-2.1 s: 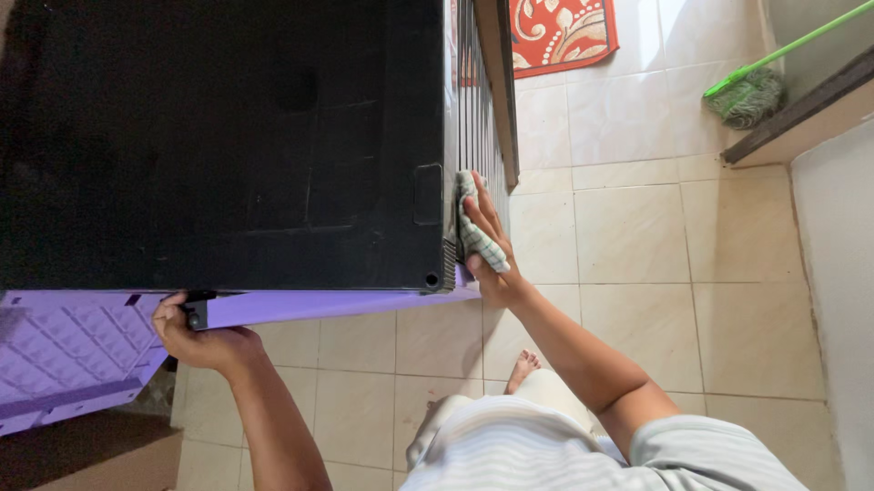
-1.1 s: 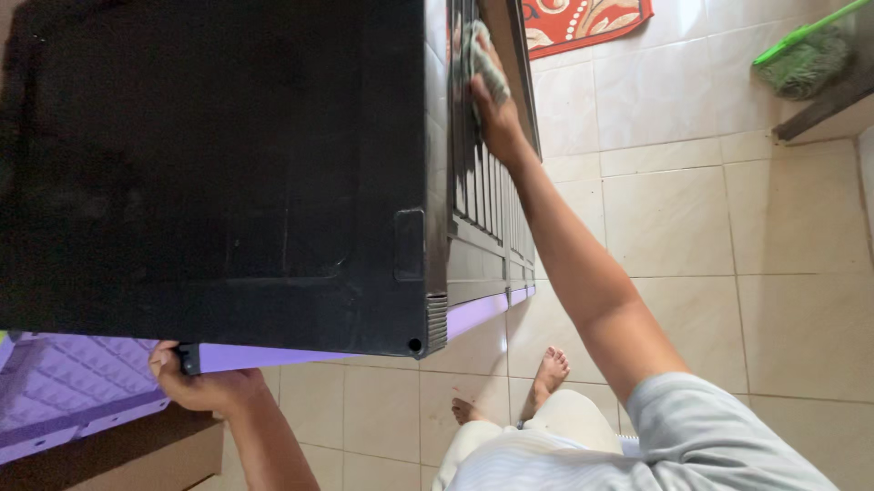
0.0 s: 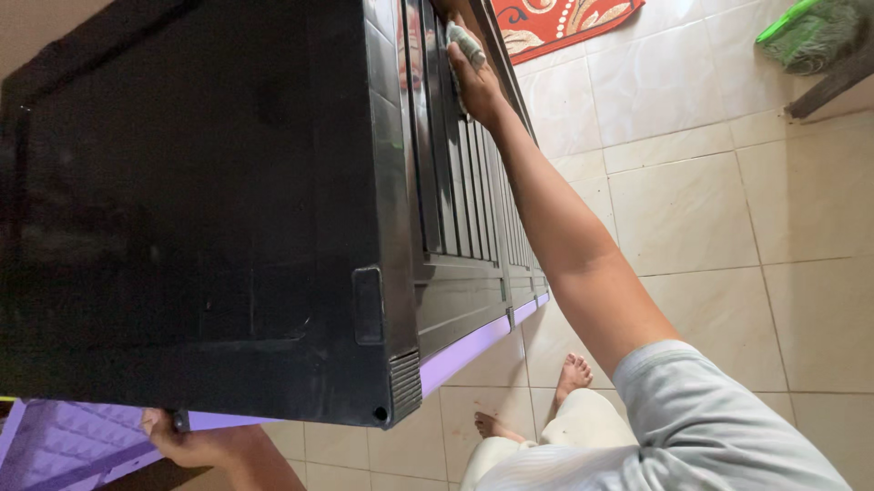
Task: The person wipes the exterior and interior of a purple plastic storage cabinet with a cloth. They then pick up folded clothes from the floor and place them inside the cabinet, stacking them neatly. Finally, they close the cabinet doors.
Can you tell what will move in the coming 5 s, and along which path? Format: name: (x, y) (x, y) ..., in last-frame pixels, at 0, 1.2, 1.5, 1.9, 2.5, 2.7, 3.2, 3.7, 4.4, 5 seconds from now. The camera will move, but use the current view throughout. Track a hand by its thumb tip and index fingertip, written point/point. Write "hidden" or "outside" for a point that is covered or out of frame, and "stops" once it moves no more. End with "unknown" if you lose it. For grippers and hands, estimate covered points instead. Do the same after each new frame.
pale green checked cloth: (464, 49) (478, 85) (484, 74) (503, 227) (488, 174) (474, 57) (489, 223) (468, 259) outside (461, 243)
purple plastic cabinet door: (273, 419) (339, 381) (328, 394) (336, 384) (349, 378) (347, 388) (343, 382) (349, 385) (336, 390) (347, 388)
left hand: (155, 414)/(164, 391) (170, 433)/(184, 411) (165, 437)/(181, 409) (152, 445)/(177, 417) (169, 450)/(184, 439) (170, 462)/(182, 448) (164, 455)/(179, 441) (172, 458)/(187, 443) (162, 463)/(181, 438) (164, 464)/(176, 455)
right hand: (454, 48)/(456, 21) (473, 80)/(475, 57) (474, 74)/(469, 72) (500, 236)/(505, 199) (479, 177)/(482, 141) (473, 64)/(500, 19) (481, 244)/(481, 218) (463, 277)/(453, 234) outside (451, 261)/(438, 206)

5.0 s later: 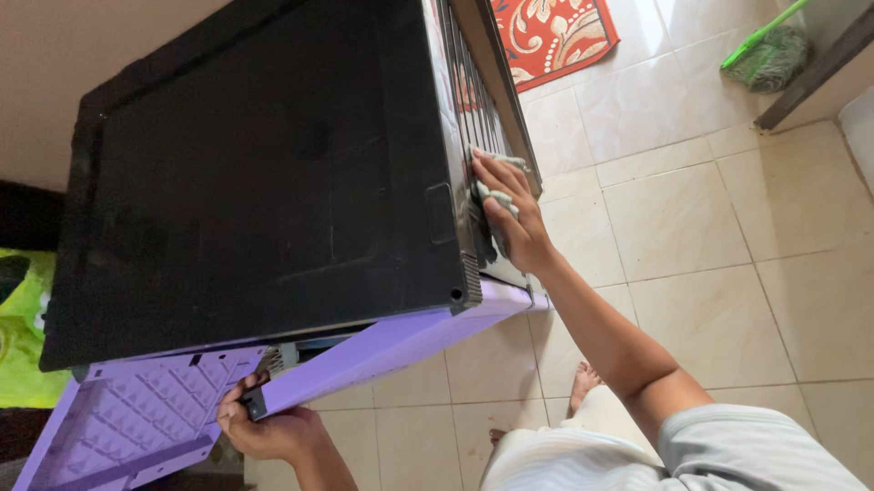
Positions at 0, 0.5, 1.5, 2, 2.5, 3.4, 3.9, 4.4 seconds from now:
pale green checked cloth: (496, 188) (491, 207) (460, 12) (503, 232) (530, 239) (492, 113) (501, 134) (533, 239)
purple plastic cabinet door: (389, 346) (392, 340) (379, 339) (387, 329) (393, 336) (380, 346) (371, 344) (379, 340)
left hand: (231, 406)/(241, 399) (238, 399)/(245, 389) (231, 394)/(237, 380) (232, 388)/(241, 375) (236, 394)/(245, 381) (213, 385)/(242, 361) (217, 395)/(230, 375) (223, 393)/(235, 378)
right hand: (490, 201)/(476, 162) (489, 225)/(478, 173) (444, 5)/outside (496, 248)/(488, 206) (535, 235)/(542, 215) (490, 115)/(488, 107) (492, 134)/(492, 121) (527, 244)/(516, 240)

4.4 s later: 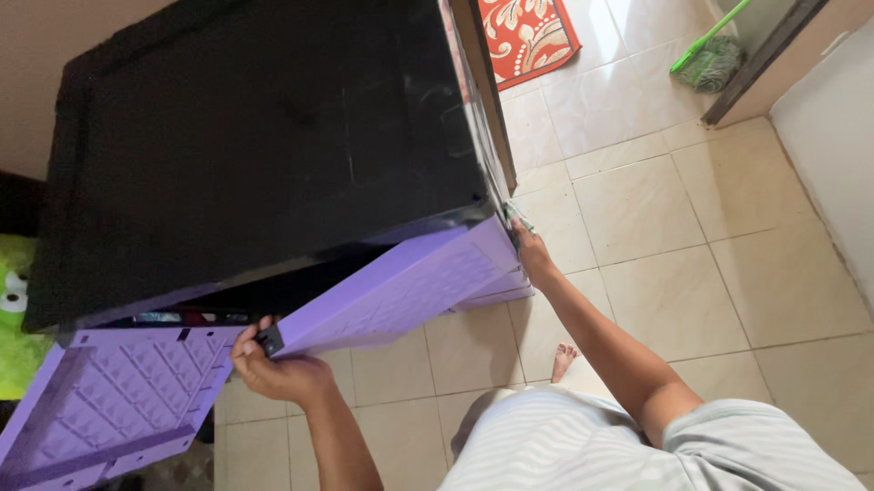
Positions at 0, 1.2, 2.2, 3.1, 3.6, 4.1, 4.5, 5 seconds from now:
pale green checked cloth: (518, 218) (493, 306) (427, 319) (521, 417) (569, 416) (549, 390) (460, 248) (343, 276)
purple plastic cabinet door: (396, 293) (459, 279) (492, 287) (514, 276) (579, 233) (634, 212) stops
left hand: (245, 345)/(255, 333) (340, 464)/(305, 433) (415, 490)/(396, 457) (459, 479)/(455, 456) (490, 477)/(487, 443) (458, 438)/(454, 409) (405, 452)/(401, 427) (332, 460)/(329, 440)
right hand: (514, 221)/(502, 222) (508, 313)/(506, 271) (421, 333)/(411, 308) (493, 409)/(501, 393) (538, 399)/(562, 393) (544, 369)/(548, 367) (444, 266)/(472, 237) (325, 299)/(327, 271)

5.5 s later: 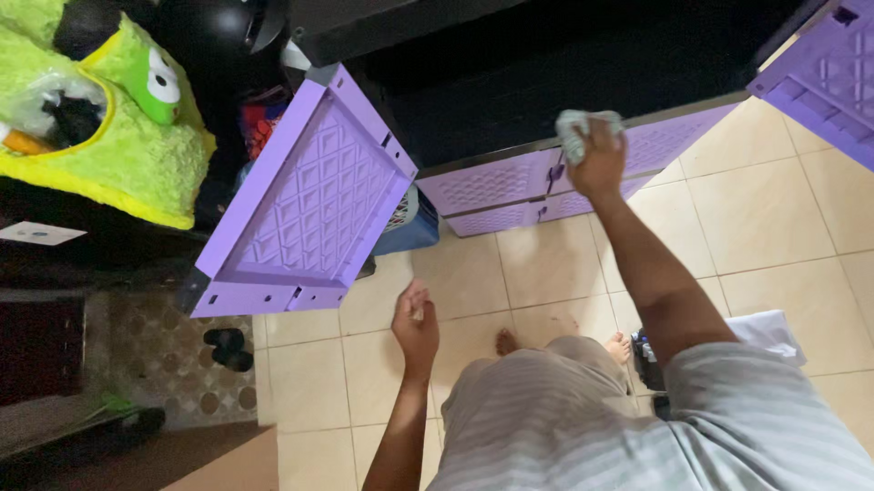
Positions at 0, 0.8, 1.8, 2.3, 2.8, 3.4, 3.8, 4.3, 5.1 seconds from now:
pale green checked cloth: (587, 132) (477, 154) (446, 147) (620, 63) (514, 65) (562, 38) (695, 71) (548, 183) (464, 113)
purple plastic cabinet door: (311, 198) (305, 201) (298, 201) (292, 208) stops
left hand: (426, 299)/(416, 280) (252, 302)/(168, 309) (281, 267)/(197, 301) (446, 210)/(409, 184) (442, 242)/(404, 213) (450, 284)/(434, 258) (484, 275)/(476, 245) (510, 225)/(483, 189) (489, 131)/(477, 105)
right hand: (569, 157)/(576, 127) (477, 189)/(462, 158) (432, 180)/(429, 149) (596, 79)/(629, 41) (474, 82)/(493, 54) (532, 51)/(543, 25) (657, 87)/(684, 62) (567, 166)/(558, 169) (663, 331)/(634, 340)

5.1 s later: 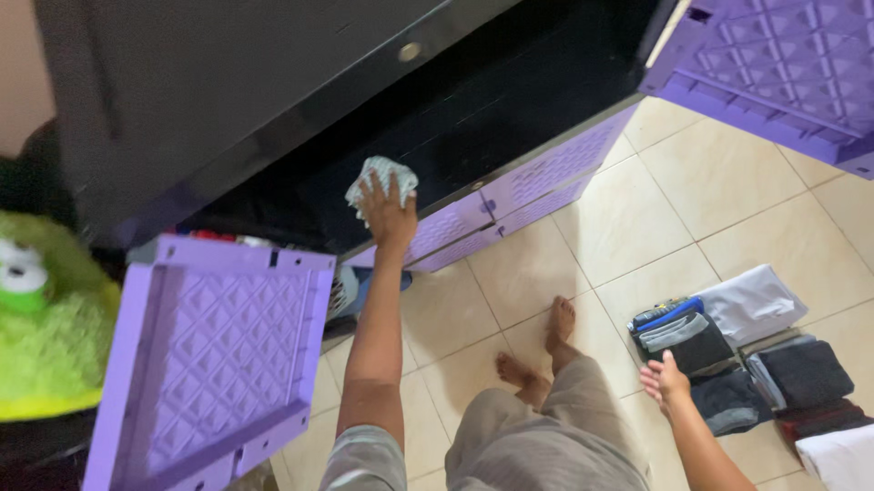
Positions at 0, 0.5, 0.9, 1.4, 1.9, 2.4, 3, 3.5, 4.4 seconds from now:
pale green checked cloth: (381, 185) (577, 80) (561, 48) (543, 13) (633, 161) (483, 134) (604, 98) (493, 158) (464, 290)
left hand: (413, 195)/(392, 172) (587, 109)/(590, 70) (543, 17)/(535, 9) (546, 21)/(541, 4) (619, 172)/(632, 153) (498, 154)/(497, 118) (614, 130)/(636, 87) (494, 181)/(513, 147) (452, 288)/(447, 264)
right hand: (663, 342)/(638, 355) (649, 315)/(629, 326) (675, 316)/(651, 329) (656, 303)/(635, 319) (677, 322)/(654, 335) (712, 340)/(684, 353) (731, 318)/(704, 331) (718, 289)/(695, 308) (604, 305)/(596, 306)

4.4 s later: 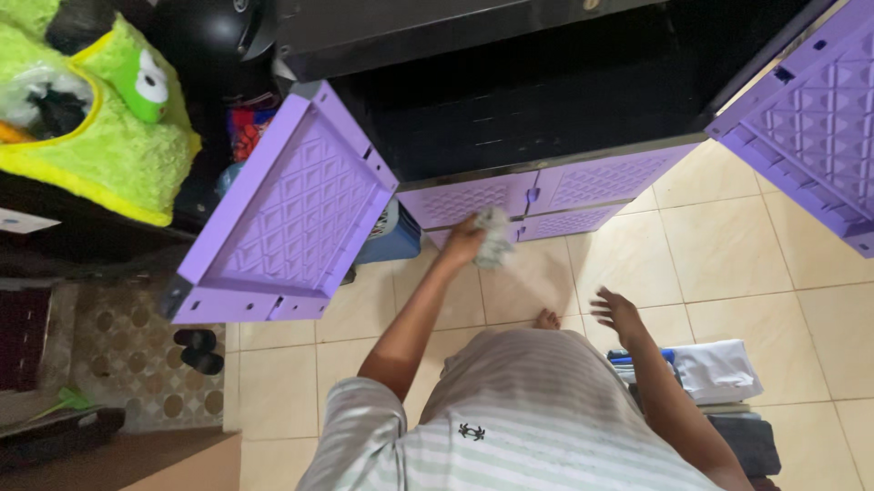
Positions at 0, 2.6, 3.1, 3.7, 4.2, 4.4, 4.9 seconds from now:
pale green checked cloth: (493, 236) hidden outside outside outside outside outside
purple plastic cabinet door: (289, 211) (282, 210) (280, 218) (294, 233) (319, 240) (330, 230) (334, 227)
left hand: (485, 230)/(486, 210) (200, 282)/(119, 287) (211, 284)/(144, 302) (214, 287)/(148, 303) (145, 281)/(119, 275) (147, 266)/(130, 255) (169, 266)/(154, 253)
right hand: (602, 285)/(592, 289) outside outside outside unknown

